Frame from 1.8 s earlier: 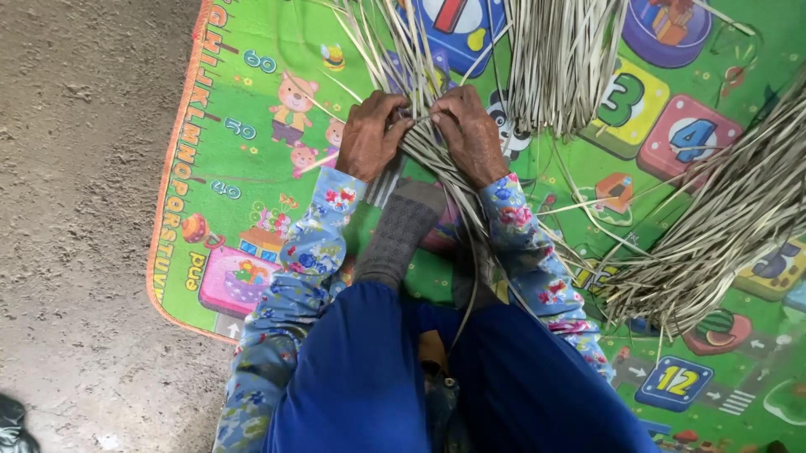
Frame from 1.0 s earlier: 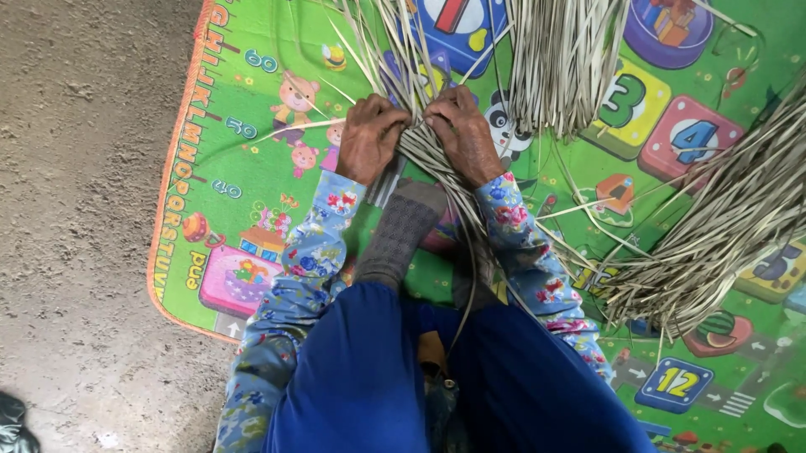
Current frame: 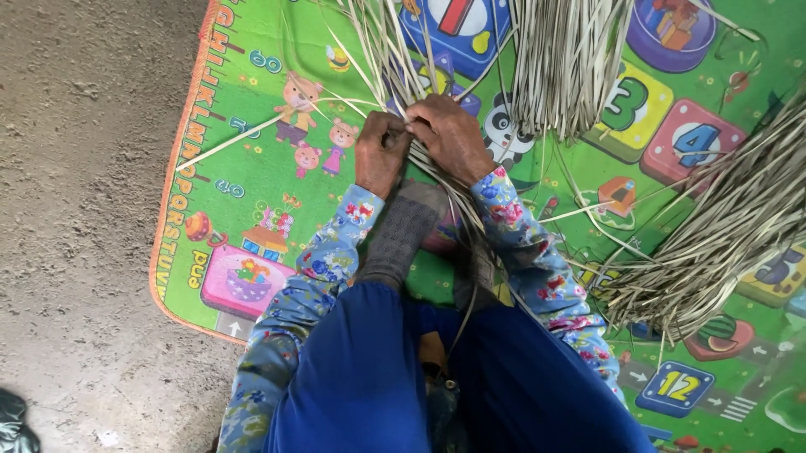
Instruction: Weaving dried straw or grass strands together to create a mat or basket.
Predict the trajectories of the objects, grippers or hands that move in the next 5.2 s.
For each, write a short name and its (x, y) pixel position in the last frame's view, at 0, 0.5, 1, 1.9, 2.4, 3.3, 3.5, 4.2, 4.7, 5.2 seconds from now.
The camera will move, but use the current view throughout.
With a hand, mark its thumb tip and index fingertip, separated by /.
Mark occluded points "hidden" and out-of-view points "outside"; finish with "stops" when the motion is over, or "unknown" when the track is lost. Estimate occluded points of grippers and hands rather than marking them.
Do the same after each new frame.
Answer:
right hand: (410, 124)/(407, 117) (410, 121)/(402, 119) (399, 157)/(407, 150) (421, 141)/(430, 142) (412, 120)/(440, 109) (436, 144)/(432, 142) (436, 136)/(436, 136) (418, 138)/(430, 143) (408, 124)/(417, 117) (415, 116)/(418, 112)

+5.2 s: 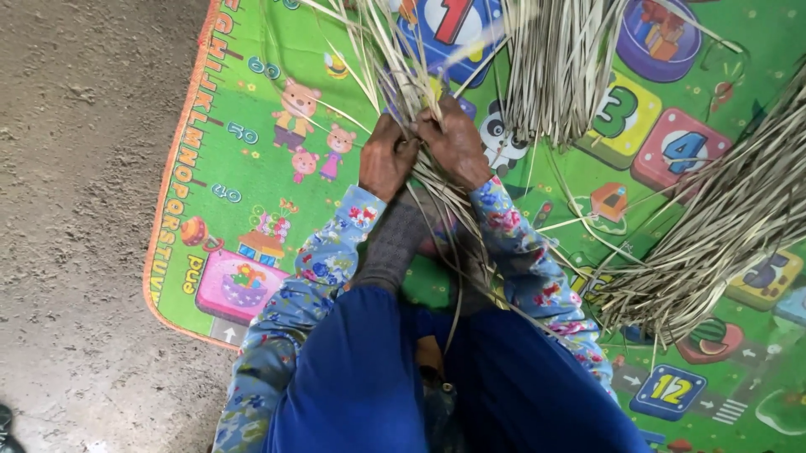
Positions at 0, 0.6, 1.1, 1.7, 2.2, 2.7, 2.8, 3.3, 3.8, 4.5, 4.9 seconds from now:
left hand: (419, 142)/(407, 144) (423, 136)/(405, 141) (411, 133)/(403, 140) (415, 131)/(404, 133) (417, 138)/(404, 126) (418, 140)/(413, 133) (421, 138)/(413, 136) (418, 134)/(405, 129) (421, 131)/(404, 131) stops
right hand: (415, 124)/(417, 120) (434, 138)/(431, 142) (431, 155)/(441, 145) (419, 144)/(427, 136) (433, 115)/(441, 73) (415, 122)/(435, 115) (413, 118)/(416, 115) (445, 141)/(439, 140) (440, 135)/(439, 135) (430, 147)/(433, 144) (409, 134)/(413, 132)

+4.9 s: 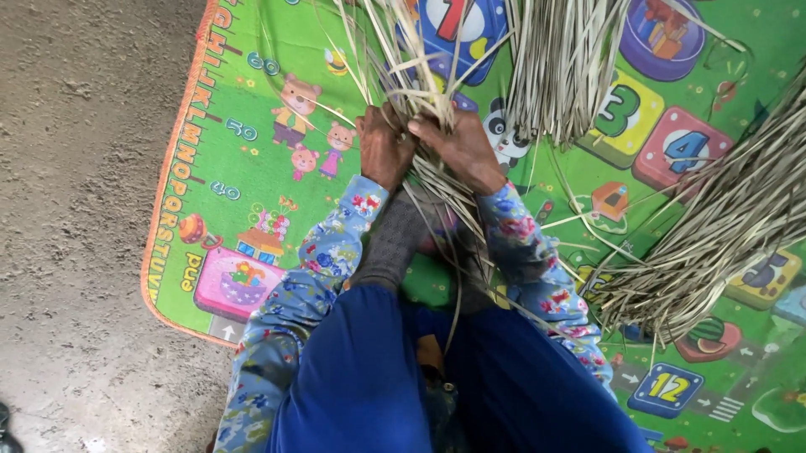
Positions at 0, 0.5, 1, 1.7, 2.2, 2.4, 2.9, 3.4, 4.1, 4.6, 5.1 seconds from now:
left hand: (423, 124)/(404, 126) (417, 130)/(407, 111) (421, 127)/(411, 123) (418, 122)/(409, 122) (419, 121)/(406, 116) (418, 123)/(406, 117) (420, 130)/(409, 121) (412, 131)/(410, 119) (431, 122)/(417, 116) (426, 121)/(416, 116) (396, 38)/(399, 33)
right hand: (409, 127)/(412, 125) (422, 112)/(429, 93) (421, 122)/(424, 120) (427, 130)/(448, 112) (410, 134)/(439, 129) (419, 139)/(447, 124) (406, 131)/(418, 125) (439, 122)/(435, 102) (498, 147)/(497, 128) (395, 176)/(434, 135) (432, 148)/(447, 128)

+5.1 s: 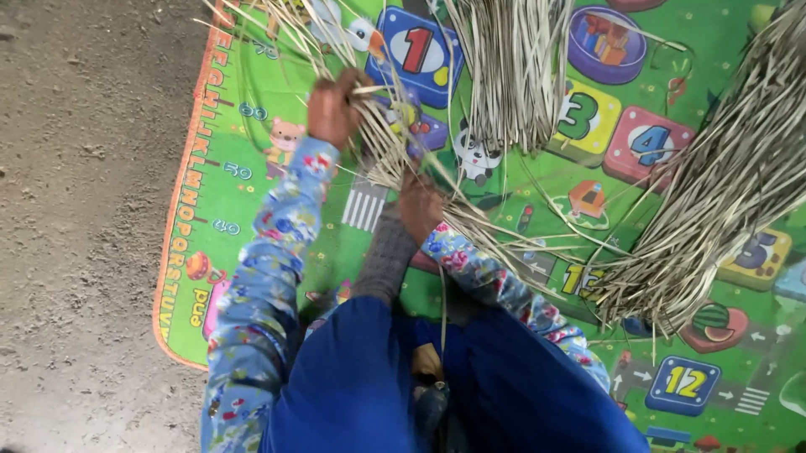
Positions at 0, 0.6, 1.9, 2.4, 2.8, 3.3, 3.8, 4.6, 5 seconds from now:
partly woven bunch of straw strands: (397, 164) (397, 163) (401, 161) (404, 160) (406, 161) (411, 163) (407, 159) (416, 153) (417, 159)
left hand: (362, 84)/(363, 79) (388, 176)/(367, 195) (367, 7)/(360, 3) (419, 143)/(439, 131) (399, 140)/(404, 131) (421, 161)/(424, 144) (424, 162)/(422, 146) (411, 162)/(421, 139) (419, 148)/(422, 148)
right hand: (410, 174)/(420, 154) (418, 185)/(418, 156) (424, 178)/(428, 148) (424, 181)/(425, 165) (425, 170)/(427, 143) (431, 178)/(430, 168) (407, 180)/(402, 136) (432, 139)/(435, 147) (670, 151)/(696, 129)

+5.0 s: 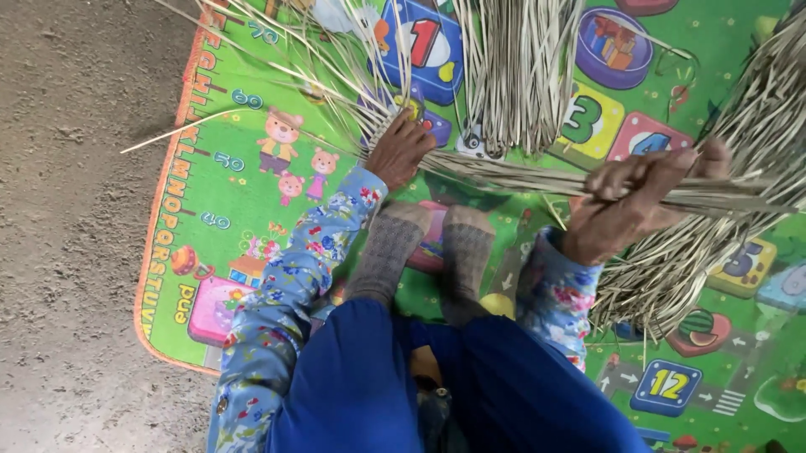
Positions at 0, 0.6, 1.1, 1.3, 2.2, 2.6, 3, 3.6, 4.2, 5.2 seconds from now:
partly woven bunch of straw strands: (423, 156) (416, 166) (409, 164) (409, 164) (402, 152) (400, 149) (395, 146) (393, 145) stops
single dried straw strand: hidden hidden (461, 97) (461, 96) (454, 94) (461, 103) (456, 100) (451, 94) (452, 93) (437, 84)
left hand: (421, 143)/(426, 144) (450, 160)/(452, 163) (436, 200)/(447, 182) (436, 201)/(441, 186) (399, 168)/(401, 144) (379, 146)/(384, 143) (356, 146)/(357, 141) (381, 142)/(366, 136) (376, 144)/(376, 145) (379, 146)/(381, 139)
right hand: (690, 160)/(718, 139) (494, 147)/(495, 128) (454, 158)/(461, 142) (457, 155)/(466, 139) (411, 160)/(403, 158) (424, 135)/(425, 136) (411, 134)/(413, 134) (400, 132)/(401, 131) (399, 128)/(405, 124) (381, 138)/(383, 130)

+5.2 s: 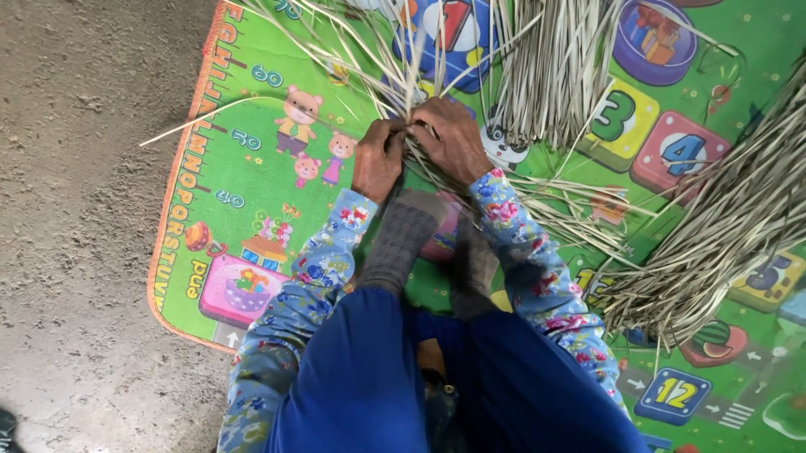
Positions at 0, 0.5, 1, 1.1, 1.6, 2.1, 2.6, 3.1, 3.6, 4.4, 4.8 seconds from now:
left hand: (403, 133)/(406, 126) (406, 134)/(405, 129) (404, 136)/(403, 137) (403, 133)/(401, 133) (408, 131)/(404, 132) (400, 136)/(400, 139) (411, 139)/(404, 147) (411, 144)/(404, 144) (407, 138)/(401, 143) (401, 134)/(397, 135) (414, 141)/(409, 145)
right hand: (406, 125)/(409, 117) (408, 153)/(405, 138) (421, 129)/(431, 133) (416, 143)/(425, 141) (421, 138)/(428, 135) (413, 143)/(414, 138) (408, 125)/(414, 121) (400, 124)/(404, 117) (433, 141)/(436, 136) (412, 154)/(422, 151) (413, 123)/(415, 135)

